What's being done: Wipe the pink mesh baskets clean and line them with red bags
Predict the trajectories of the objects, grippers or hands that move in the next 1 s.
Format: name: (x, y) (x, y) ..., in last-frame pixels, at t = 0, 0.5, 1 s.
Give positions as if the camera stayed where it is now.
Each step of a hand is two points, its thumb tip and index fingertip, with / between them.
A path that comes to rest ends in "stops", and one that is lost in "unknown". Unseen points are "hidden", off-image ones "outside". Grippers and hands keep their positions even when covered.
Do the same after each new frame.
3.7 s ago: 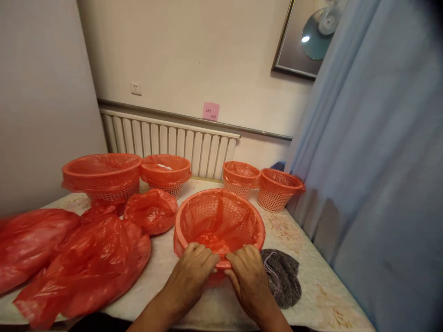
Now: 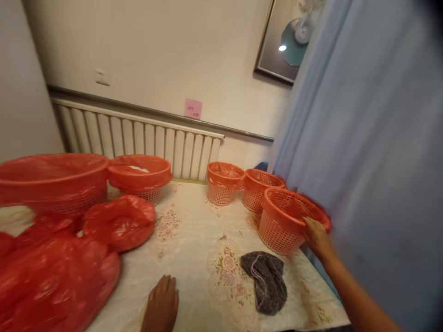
right hand: (305, 231)/(301, 218) (305, 233)/(303, 219) (286, 240)/(285, 229)

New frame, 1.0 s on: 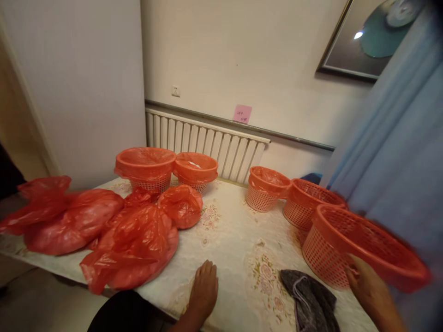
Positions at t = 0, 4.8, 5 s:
pale pink mesh basket: (147, 172) (182, 148) (217, 179)
red plastic bag with white waste: (145, 161) (182, 133) (217, 166)
left hand: (213, 278)/(216, 268) (199, 260)/(200, 260) (199, 260)/(198, 262)
right hand: (347, 268)/(346, 254) (210, 152)/(214, 156) (250, 185)/(249, 186)

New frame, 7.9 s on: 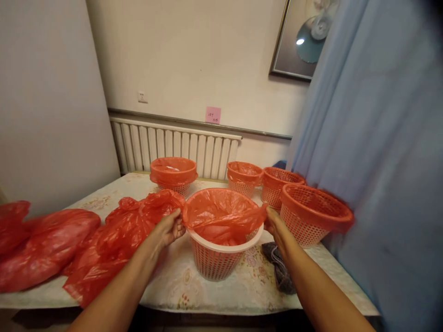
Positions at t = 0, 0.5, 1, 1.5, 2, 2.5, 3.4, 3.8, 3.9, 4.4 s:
red plastic bag with white waste: (224, 219) (222, 217) (219, 215) (219, 221) (213, 215) (215, 215) (219, 207) stops

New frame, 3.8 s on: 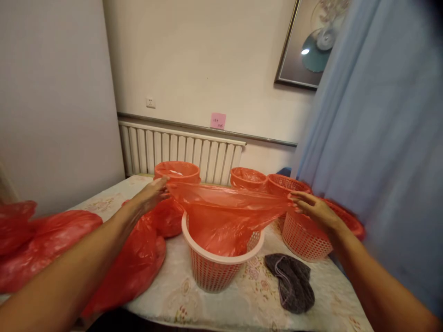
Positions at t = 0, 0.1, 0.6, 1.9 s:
red plastic bag with white waste: (223, 215) (224, 215) (224, 215) (224, 227)
left hand: (172, 178)/(176, 182) (172, 186)/(182, 183) (192, 205)/(186, 188) (207, 222)/(208, 200)
right hand: (296, 201)/(291, 194) (295, 208)/(290, 195) (275, 206)/(278, 190) (259, 219)/(262, 222)

